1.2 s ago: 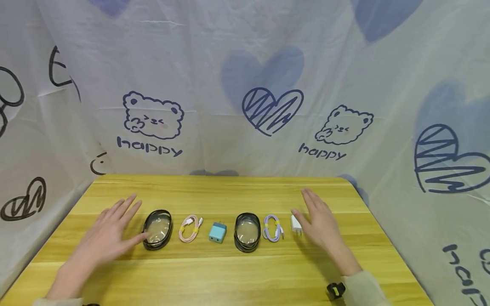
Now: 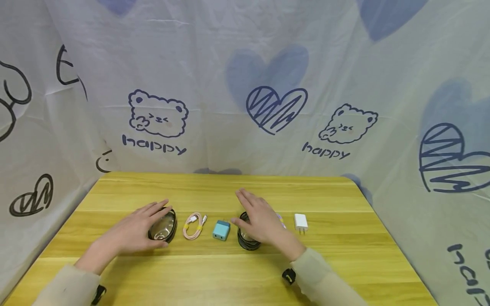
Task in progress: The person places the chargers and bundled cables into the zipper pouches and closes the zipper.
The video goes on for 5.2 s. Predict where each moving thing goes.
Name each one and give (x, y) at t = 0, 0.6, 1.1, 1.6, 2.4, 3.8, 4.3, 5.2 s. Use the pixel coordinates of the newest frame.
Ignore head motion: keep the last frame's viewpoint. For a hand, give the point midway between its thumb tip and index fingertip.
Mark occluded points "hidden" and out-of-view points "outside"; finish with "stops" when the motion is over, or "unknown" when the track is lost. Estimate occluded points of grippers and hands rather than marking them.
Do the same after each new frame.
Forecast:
black oval zipper pouch with clear lid: (163, 227) (164, 228) (164, 227) (164, 227) (166, 227) (172, 226) stops
coiled pink cable: (194, 226) (194, 226) (194, 226) (191, 227) (193, 227) (186, 225) (184, 226) (180, 229)
right hand: (234, 202) (213, 209) (198, 215) (191, 220) (194, 224) (182, 222) stops

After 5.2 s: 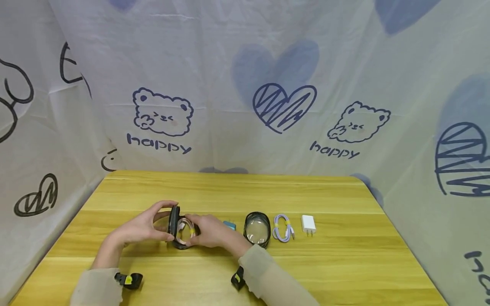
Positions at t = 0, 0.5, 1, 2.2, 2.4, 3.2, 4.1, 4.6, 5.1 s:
light blue charger: (230, 226) (230, 226) (230, 226) (227, 231) (227, 231) (226, 229) (213, 217) (201, 216) (192, 222)
right hand: (187, 224) (194, 217) (217, 209) (225, 227) (225, 226) (224, 224) (213, 213) (202, 212) (194, 218)

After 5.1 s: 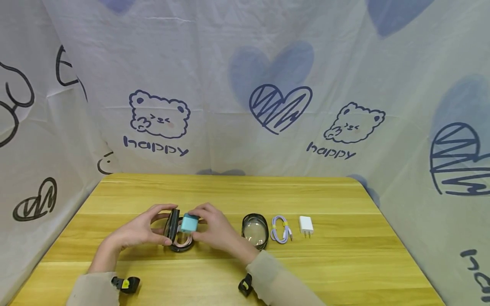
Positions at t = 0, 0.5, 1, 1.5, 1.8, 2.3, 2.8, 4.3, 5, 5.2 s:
black oval zipper pouch with clear lid: (178, 231) (178, 231) (178, 231) (179, 230) (180, 230) (182, 231) (183, 232) stops
light blue charger: (189, 224) (185, 231) (183, 231) (184, 231) (181, 229) (181, 229) (182, 230) (187, 231) stops
left hand: (176, 219) (176, 218) (176, 218) (179, 218) (185, 218) (191, 221) stops

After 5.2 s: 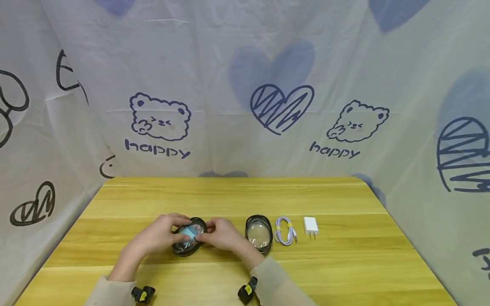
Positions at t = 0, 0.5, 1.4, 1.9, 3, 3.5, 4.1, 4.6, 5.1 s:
light blue charger: (189, 234) (184, 235) (183, 240) (183, 240) stops
left hand: (193, 226) (192, 230) (193, 235) (193, 236) (194, 236) (193, 236) (197, 235) stops
right hand: (201, 229) (204, 223) (206, 230) (206, 231) (212, 238) (211, 238) (210, 232) (211, 234) (212, 238)

